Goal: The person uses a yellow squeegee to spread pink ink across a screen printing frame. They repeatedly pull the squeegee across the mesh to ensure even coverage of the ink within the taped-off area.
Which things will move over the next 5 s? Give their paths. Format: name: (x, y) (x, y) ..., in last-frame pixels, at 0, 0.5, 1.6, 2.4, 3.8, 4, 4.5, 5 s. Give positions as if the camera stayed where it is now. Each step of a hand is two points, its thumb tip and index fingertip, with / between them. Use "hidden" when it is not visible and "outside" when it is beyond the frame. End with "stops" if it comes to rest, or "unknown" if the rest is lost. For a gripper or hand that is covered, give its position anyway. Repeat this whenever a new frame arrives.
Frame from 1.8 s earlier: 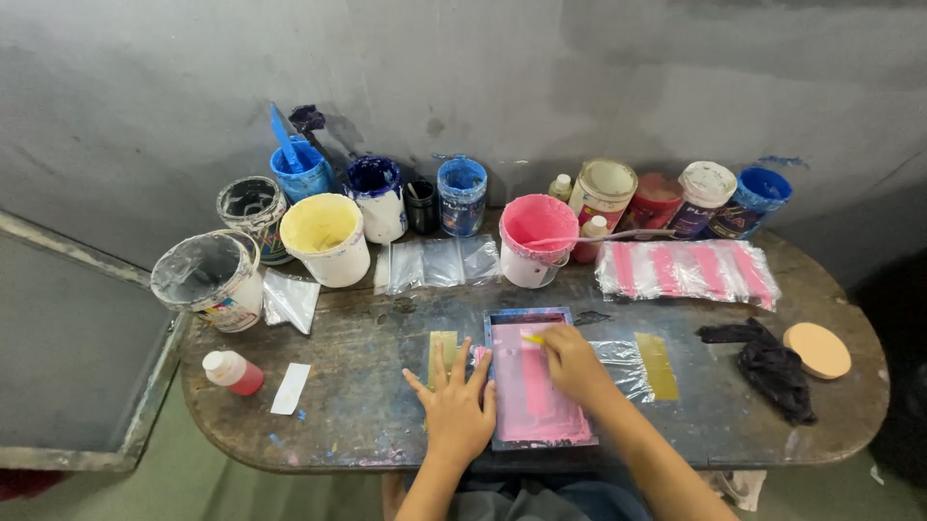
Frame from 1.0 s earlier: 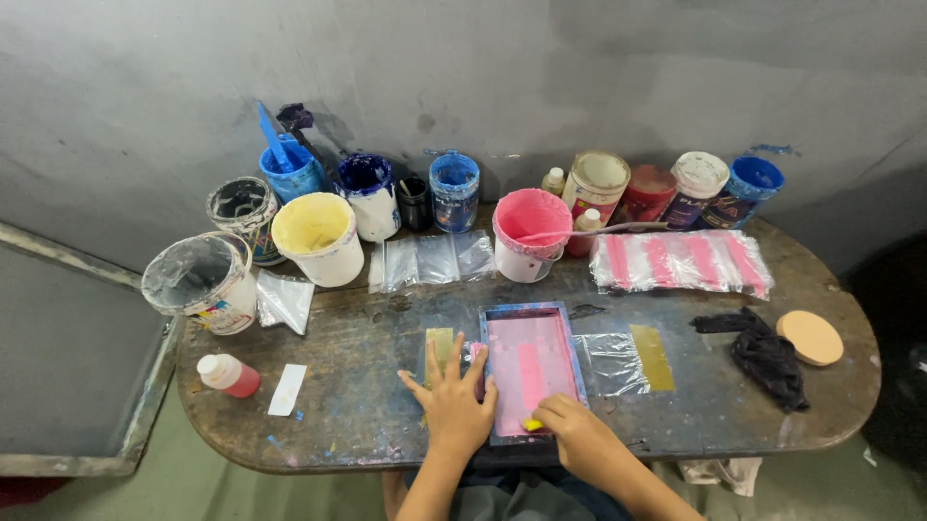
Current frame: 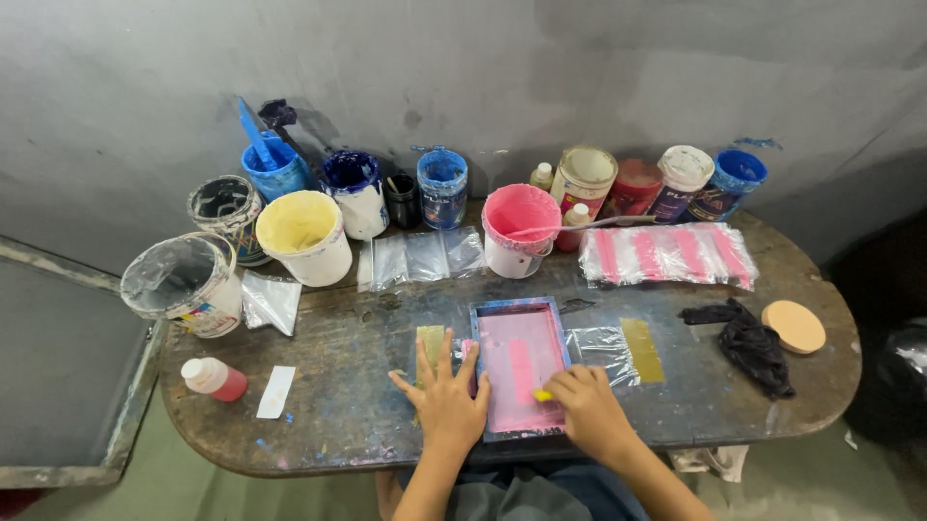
small yellow squeegee: (546, 397) (526, 409) (563, 299) stops
blue screen printing frame with pink mesh: (523, 366) (523, 366) (523, 366) (528, 367) (531, 363) (530, 361) (534, 358) (574, 356)
left hand: (486, 376)/(477, 346) (485, 378)/(477, 346) (486, 377)/(469, 345) (499, 415)/(467, 442) (487, 409)/(470, 441) (486, 408)/(469, 441) (492, 408)/(475, 435) (539, 399)/(521, 416)
right hand: (568, 404)/(548, 394) (536, 414)/(528, 418) (545, 310)/(536, 298) (581, 369)/(575, 352) (582, 371)/(574, 352) (580, 371)/(573, 351) (588, 366)/(584, 354) (628, 373)/(622, 363)

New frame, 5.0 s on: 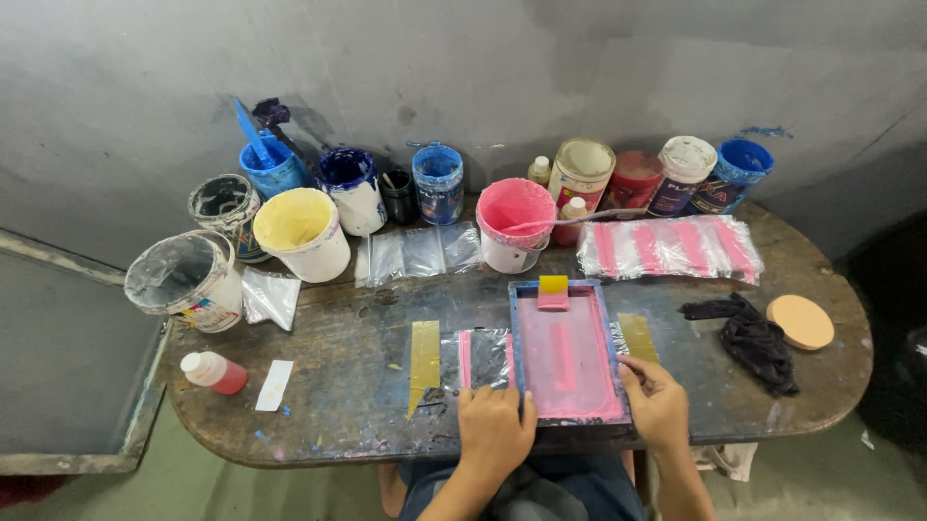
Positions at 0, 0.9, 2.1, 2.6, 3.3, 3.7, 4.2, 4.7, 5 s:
left hand: (530, 395)/(513, 412) (551, 412)/(524, 417) (554, 423)/(524, 417) (551, 426)/(525, 423) (503, 408)/(492, 403) (449, 375)/(449, 352) (444, 374)/(449, 348) stops
right hand: (623, 370)/(617, 359) (622, 380)/(623, 359) (619, 377)/(622, 356) (622, 375)/(623, 358) (640, 367)/(635, 353) (637, 355)/(626, 333) (641, 358)/(632, 333) (629, 358)/(616, 336) (629, 358)/(616, 336)

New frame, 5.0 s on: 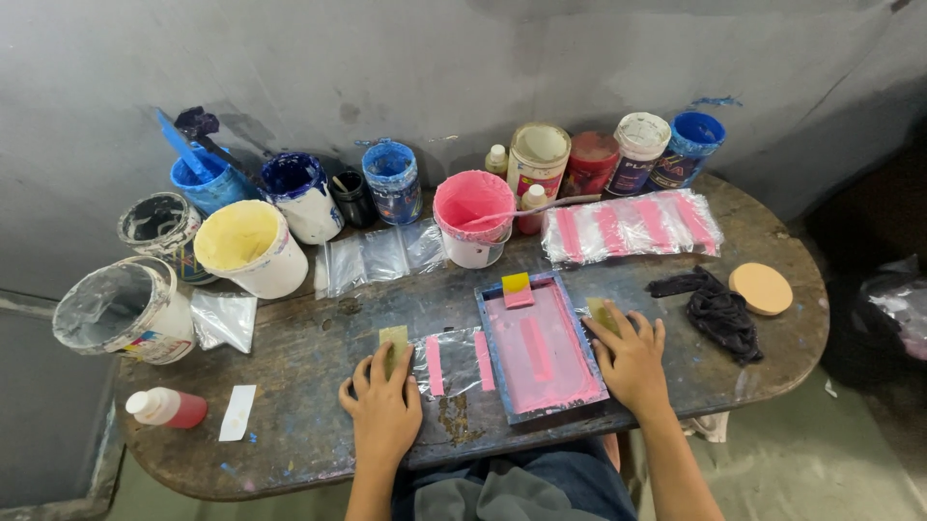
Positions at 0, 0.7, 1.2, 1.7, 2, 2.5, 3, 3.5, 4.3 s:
left hand: (409, 381)/(412, 352) (408, 382)/(410, 351) (498, 422)/(484, 395) (506, 420)/(495, 396) (507, 420)/(497, 396) (504, 422)/(493, 397) (506, 421)/(495, 403) (508, 424)/(495, 404) (500, 411)/(493, 376)
right hand: (598, 342)/(584, 321) (597, 343)/(586, 320) (606, 349)/(598, 343) (592, 366)/(590, 346) (593, 370)/(594, 349) (590, 371)/(591, 349) (589, 367)/(588, 349) (590, 365)/(591, 342) (595, 312)/(583, 302)

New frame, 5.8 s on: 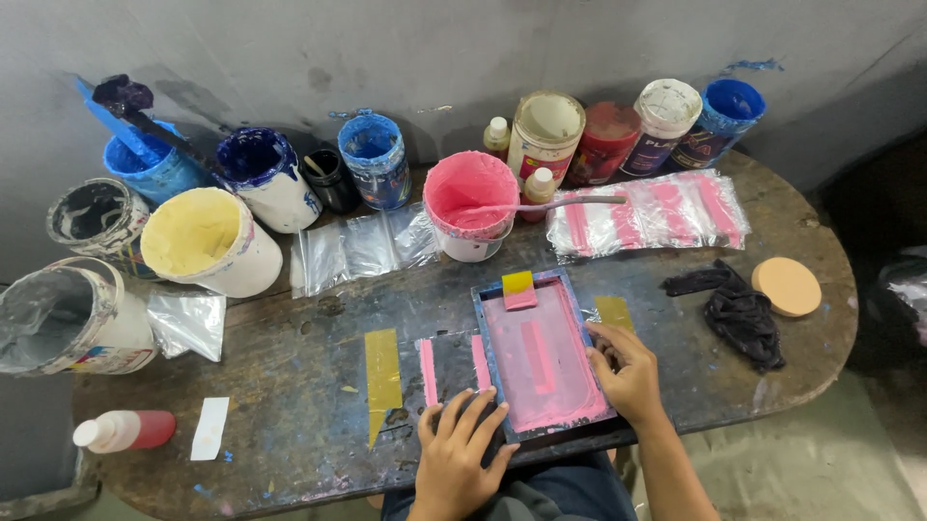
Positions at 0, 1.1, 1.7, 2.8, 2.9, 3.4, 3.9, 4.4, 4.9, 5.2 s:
small yellow squeegee: (519, 289) (519, 289) (529, 309) (520, 319) (506, 301) (502, 315) (530, 414) (526, 301) (533, 353) (550, 411)
left hand: (515, 443)/(504, 409) (506, 403)/(483, 350) (517, 422)/(493, 347) (521, 441)/(491, 348) (518, 440)/(491, 345) (518, 435)/(482, 336) (522, 430)/(489, 342) (518, 439)/(491, 352) (518, 434)/(491, 352) (520, 427)/(490, 344)
right hand: (591, 351)/(586, 326) (560, 285)/(546, 266) (536, 308)/(531, 307) (532, 319)/(526, 320) (519, 300)/(514, 300) (519, 317)/(501, 311) (562, 416)/(527, 412) (537, 299)/(523, 299) (554, 347)/(533, 350) (570, 409)/(551, 405)

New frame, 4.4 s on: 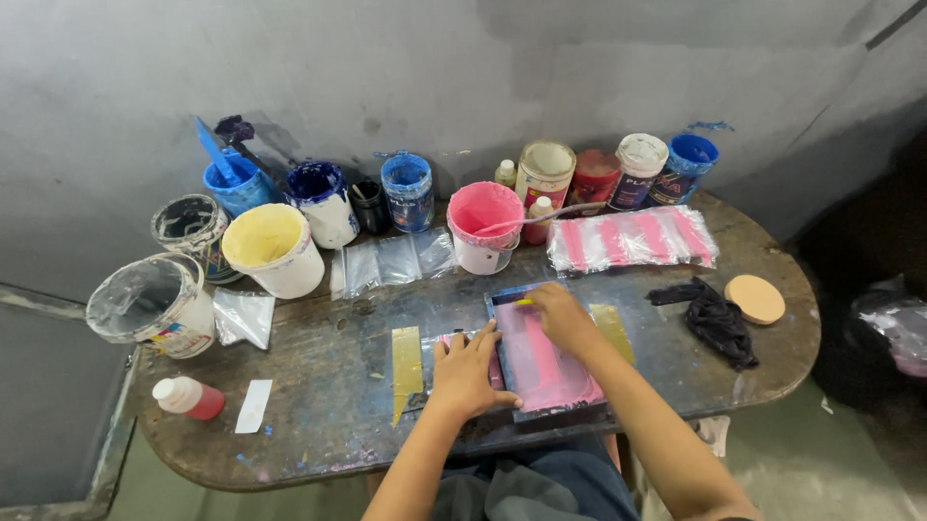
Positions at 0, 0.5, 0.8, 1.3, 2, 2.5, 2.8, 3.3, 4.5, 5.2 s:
small yellow squeegee: (527, 302) (534, 347) (549, 394) (548, 303) (570, 396) (547, 297) (557, 332) (567, 383) (541, 321) (550, 382)
right hand: (536, 303)/(525, 303) (552, 344)/(534, 348) (566, 395)/(550, 392) (558, 304)/(547, 305) (586, 394)/(571, 392) (558, 295)/(551, 296) (576, 332)/(563, 331) (584, 392)/(570, 388) (554, 321)/(544, 324) (575, 388)/(550, 382)

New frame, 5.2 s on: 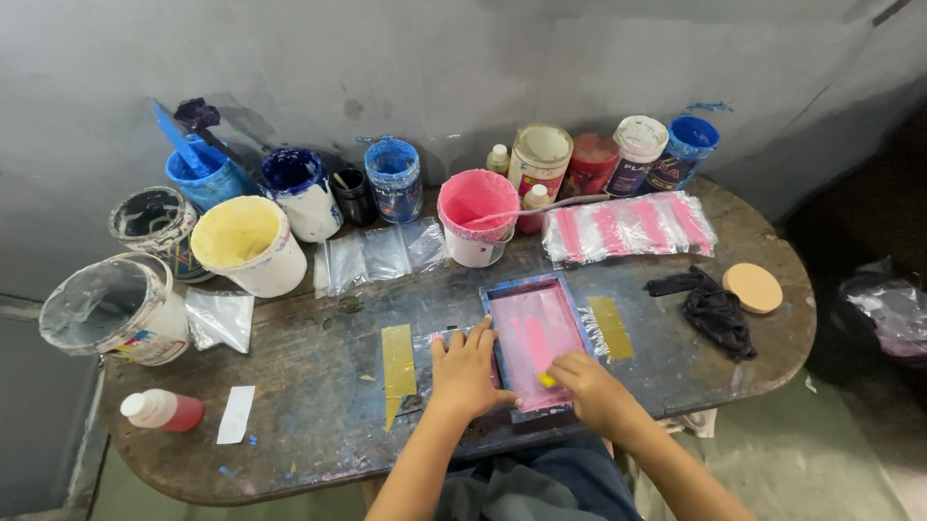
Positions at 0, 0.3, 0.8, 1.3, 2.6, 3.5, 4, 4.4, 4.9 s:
small yellow squeegee: (549, 381) (553, 375) (505, 295) (536, 402) (556, 387) (569, 395) (545, 292) (552, 316) (566, 375)
right hand: (574, 385)/(548, 380) (567, 376)/(557, 388) (518, 294)/(507, 299) (553, 398)/(533, 395) (583, 389)/(558, 390) (593, 395)/(566, 387) (556, 290)/(548, 290) (564, 315)/(553, 318) (583, 395)/(566, 378)

